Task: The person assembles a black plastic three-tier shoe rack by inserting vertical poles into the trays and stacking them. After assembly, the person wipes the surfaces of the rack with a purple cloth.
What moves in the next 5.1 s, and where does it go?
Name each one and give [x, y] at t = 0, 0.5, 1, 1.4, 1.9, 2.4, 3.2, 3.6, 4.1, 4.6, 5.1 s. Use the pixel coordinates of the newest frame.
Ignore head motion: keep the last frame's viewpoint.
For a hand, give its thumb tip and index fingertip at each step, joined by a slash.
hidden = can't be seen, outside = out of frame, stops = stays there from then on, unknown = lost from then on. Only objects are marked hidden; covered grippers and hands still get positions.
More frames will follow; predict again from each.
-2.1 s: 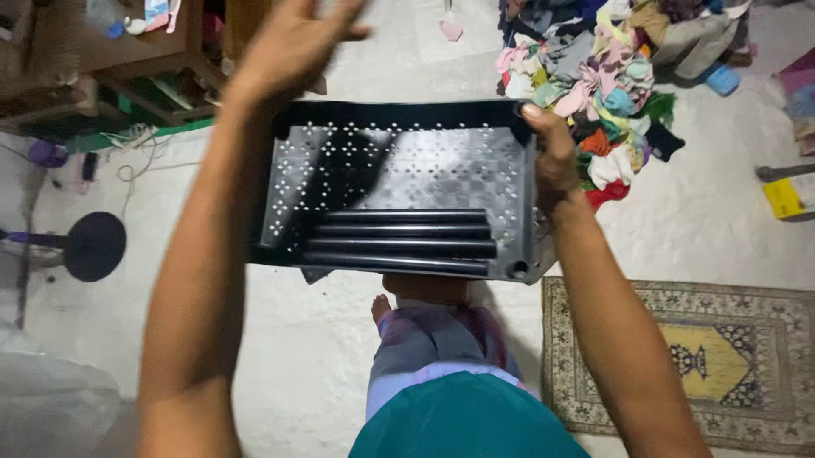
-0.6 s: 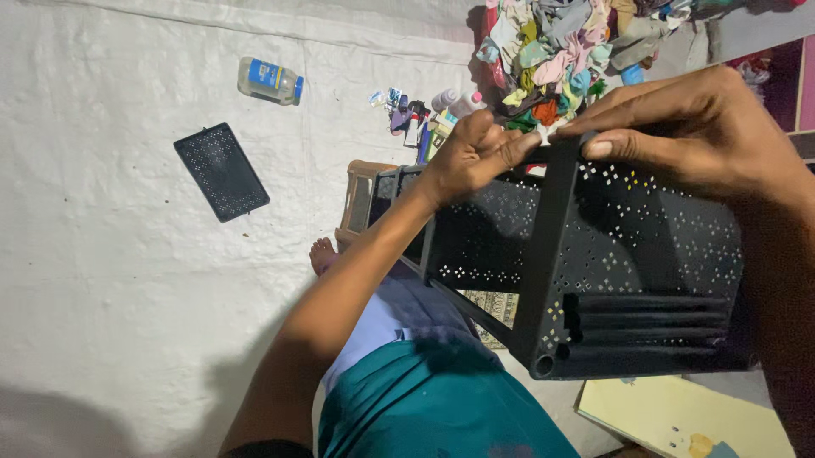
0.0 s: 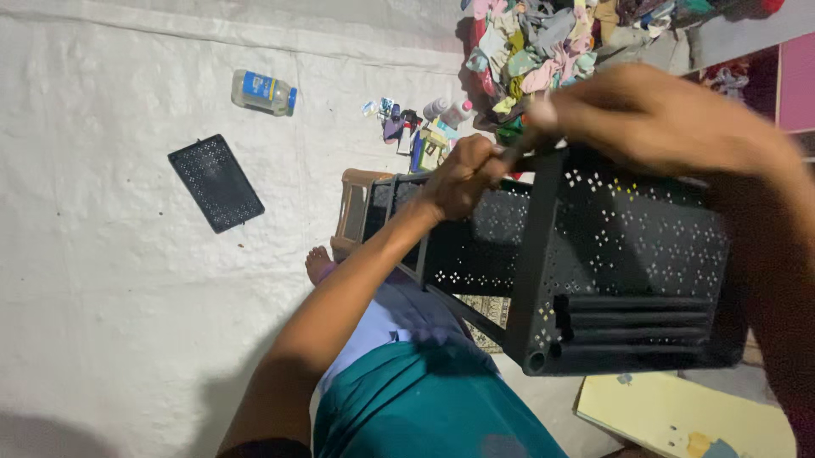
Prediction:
black plastic tiered rack: [605, 261] [595, 258] [607, 235] [631, 223] [685, 218] [577, 196] outside stops
black plastic pole: [634, 304] [634, 304] [634, 304] [634, 304] [634, 304] [530, 233] [748, 190] outside outside outside outside
black plastic pole: [637, 321] [637, 321] [637, 321] [637, 321] [637, 321] [513, 251] [669, 196] [622, 213] outside outside outside
left hand: [494, 154]/[492, 160] [508, 124]/[477, 99] [471, 93]/[477, 100] [577, 149]/[544, 170] [497, 132]/[514, 121] [393, 55]/[339, 72] [728, 215]/[688, 200] [586, 169]/[655, 145] outside outside outside
right hand: [536, 126]/[547, 129] [508, 106]/[527, 136] [530, 37]/[526, 69] [705, 134]/[698, 79] [635, 213]/[672, 106] [571, 263]/[549, 209] [664, 248]/[693, 196] outside outside outside outside

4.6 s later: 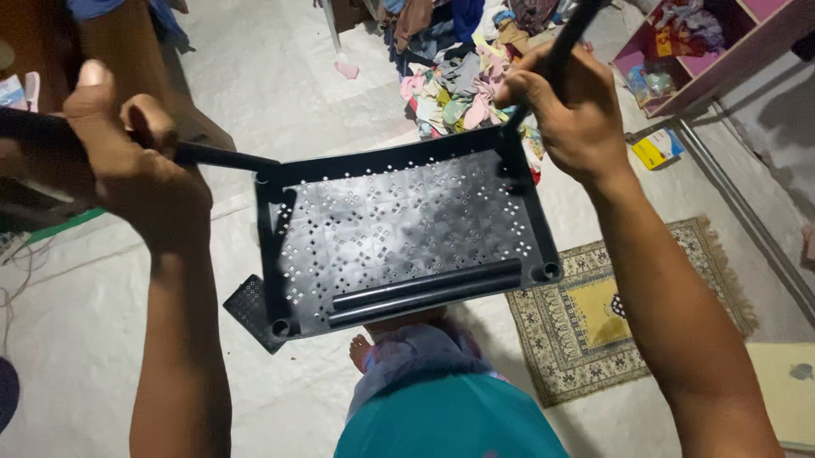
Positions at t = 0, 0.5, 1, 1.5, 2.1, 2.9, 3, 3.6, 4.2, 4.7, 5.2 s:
black plastic tiered rack: [405, 232] [405, 232] [405, 232] [405, 232] [405, 232] [418, 234] [421, 237] [414, 239] [399, 228] [398, 228] [397, 256]
black plastic pole: [554, 61] [549, 72] [552, 73] [550, 78] [562, 54] stops
black plastic pole: [134, 144] [148, 140] [165, 105] [185, 104] [237, 117] [222, 103] [223, 108] [225, 121] [182, 97] stops
black plastic pole: [427, 286] [427, 286] [427, 286] [427, 286] [427, 286] [427, 286] [427, 286] [427, 286] [416, 287] [416, 284] [414, 247]
black plastic pole: [424, 303] [424, 303] [424, 303] [424, 303] [424, 303] [424, 303] [424, 303] [424, 303] [424, 303] [414, 302] [363, 249]
left hand: [138, 106]/[121, 77] [143, 101]/[135, 83] [142, 43]/[145, 56] [149, 31]/[162, 61] [202, 32]/[211, 49] [285, 210]/[292, 225] [292, 214]/[294, 223] [282, 205]/[282, 225] [257, 200]/[244, 225] [257, 200]/[239, 229] [278, 235]/[279, 242]
right hand: [513, 77]/[516, 70] [511, 111]/[515, 100] [507, 120]/[523, 105] [512, 120]/[524, 109] [488, 224]/[497, 197] [259, 150]/[238, 136] [263, 151]/[243, 135] [244, 149]/[254, 119] [397, 297]/[379, 268] [403, 299]/[378, 263] [369, 248]/[345, 211]

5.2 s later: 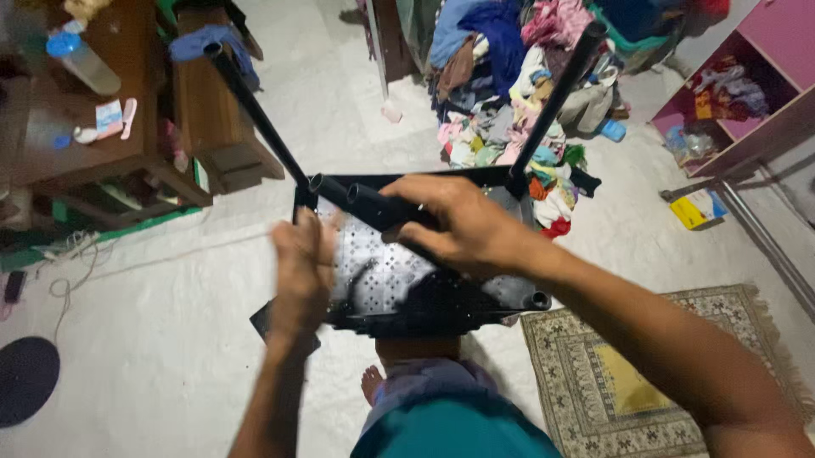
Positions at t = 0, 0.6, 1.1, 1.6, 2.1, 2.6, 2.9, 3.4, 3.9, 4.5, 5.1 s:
black plastic tiered rack: [414, 257] [414, 232] [414, 232] [411, 227] [404, 237] [406, 238] [404, 234] [400, 233] [425, 221] stops
black plastic pole: [427, 226] [547, 203] [633, 222] [632, 235] [599, 264] [621, 262] [617, 257] [616, 264] [626, 250] [606, 261] [591, 250]
black plastic pole: [388, 221] [351, 263] [395, 268] [501, 310] [497, 316] [498, 321] [501, 316] [497, 318] [201, 257] [207, 264] [257, 252]
left hand: [317, 226]/[316, 233] [404, 246]/[385, 273] [440, 247]/[407, 269] [484, 317]/[471, 307] [475, 317]/[476, 316] [472, 324]/[478, 321] [480, 319]/[477, 319] [477, 313]/[477, 314] [246, 236]/[255, 273] [266, 244]/[255, 278] [337, 280]/[316, 268]
right hand: [392, 238]/[376, 206] [512, 219]/[487, 180] [625, 237]/[606, 196] [626, 254]/[598, 231] [610, 293]/[620, 288] [588, 265]/[600, 286] [609, 281]/[607, 282] [562, 247]/[587, 277] [578, 235]/[603, 263] [581, 235]/[595, 259] [254, 258]/[217, 192]

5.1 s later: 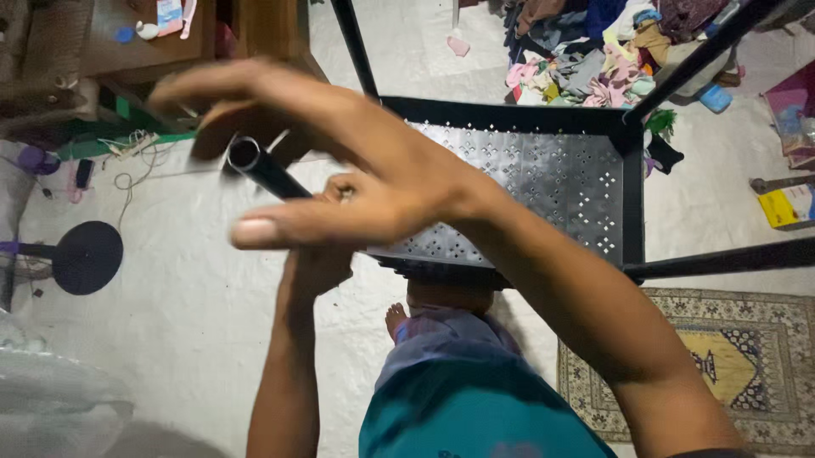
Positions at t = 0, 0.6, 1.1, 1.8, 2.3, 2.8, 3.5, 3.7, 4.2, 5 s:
black plastic tiered rack: [516, 188] [480, 174] [469, 173] [466, 156] [448, 157] [451, 154] [467, 183] [463, 183] [497, 192] [497, 192]
black plastic pole: [290, 193] [257, 175] [249, 214] [236, 215] [236, 215] [236, 215] [236, 215] [236, 215] [236, 215] hidden
left hand: [374, 230]/[353, 215] [390, 261]/[370, 220] [379, 259]/[359, 226] [370, 255]/[353, 230] [369, 252]/[349, 234] [332, 224]/[325, 220] [302, 258]/[321, 226] [306, 260]/[317, 237] [309, 270]/[320, 276] [276, 224]/[278, 238]
right hand: [284, 232]/[239, 142] [183, 176]/[261, 197] [182, 250]/[253, 256] [231, 227]/[232, 134] [680, 260]/[687, 236] [616, 217]/[600, 181] [675, 210]/[627, 193] [661, 217]/[618, 204] [544, 307]/[539, 309] [346, 274]/[346, 270]

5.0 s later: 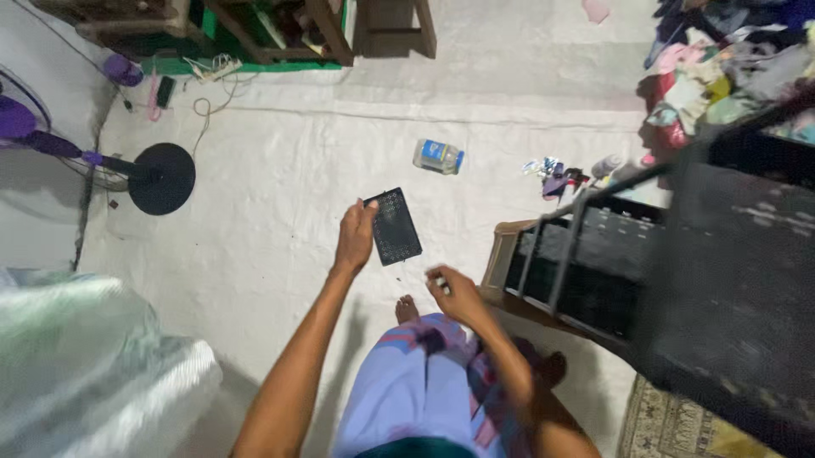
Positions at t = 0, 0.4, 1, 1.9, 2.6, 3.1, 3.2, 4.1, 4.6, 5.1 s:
black plastic tiered rack: [694, 274] [694, 274] [694, 274] [694, 274] [770, 311] [774, 299] [804, 305] [783, 185] [597, 63] [528, 32]
black perforated tray: [395, 226] [395, 226] [368, 203] [390, 191] [489, 151] [600, 151] [632, 171] [494, 28] outside outside
black plastic pole: [764, 114] hidden hidden hidden outside [789, 107] outside outside outside outside
black plastic pole: outside outside outside outside outside outside outside [623, 323] [800, 107] [677, 41]
black plastic pole: hidden hidden hidden hidden hidden hidden hidden hidden [444, 136] [404, 97]
left hand: [372, 206]/[367, 218] [340, 216]/[331, 223] [340, 245]/[333, 255] [371, 214]/[370, 220] [444, 182]/[445, 171] [550, 185]/[569, 173] [564, 190]/[574, 172] [459, 73]/[461, 63] outside [325, 9]/[326, 1]
right hand: [431, 284]/[431, 276] [419, 244]/[421, 242] [403, 235]/[403, 223] [439, 229]/[443, 222] [627, 337]/[627, 318] [668, 332]/[659, 306] [664, 328]/[656, 303] [625, 247]/[616, 224] [541, 127]/[531, 114] [524, 74]/[515, 67]

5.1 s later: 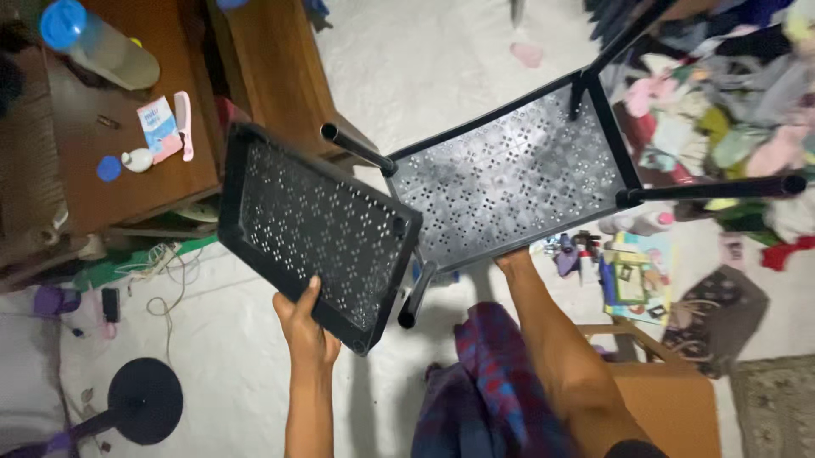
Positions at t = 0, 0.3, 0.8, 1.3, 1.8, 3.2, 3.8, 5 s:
black plastic tiered rack: [509, 178] [503, 157] [486, 131] [482, 155] [491, 152] [502, 214] stops
black perforated tray: [318, 237] [311, 267] [310, 285] [321, 291] [323, 308] [310, 326] [361, 289] [506, 239]
black plastic pole: [630, 32] [590, 32] [560, 19] [582, 38] [573, 51] [588, 152] [588, 152] hidden
black plastic pole: [359, 149] [353, 141] [363, 56] [382, 96] [390, 91] [415, 176] [415, 176] hidden
black plastic pole: [716, 191] [684, 169] [652, 109] [615, 165] [638, 157] [603, 251] [603, 251] hidden
black plastic pole: [416, 295] [414, 293] [400, 204] [408, 234] [426, 242] [435, 285] hidden hidden
left hand: [316, 278]/[309, 260] [319, 296]/[305, 290] [321, 313]/[311, 308] [326, 321]/[315, 323] [332, 336]/[322, 338] [323, 359]/[316, 359] [396, 343]/[395, 355] [395, 272]/[379, 297]
right hand: [510, 201]/[495, 194] [500, 185]/[486, 179] [487, 183]/[487, 176] [464, 200]/[464, 196] [473, 203]/[472, 198] [485, 272]/[473, 269] [509, 312]/[517, 270] [631, 225]/[620, 201]

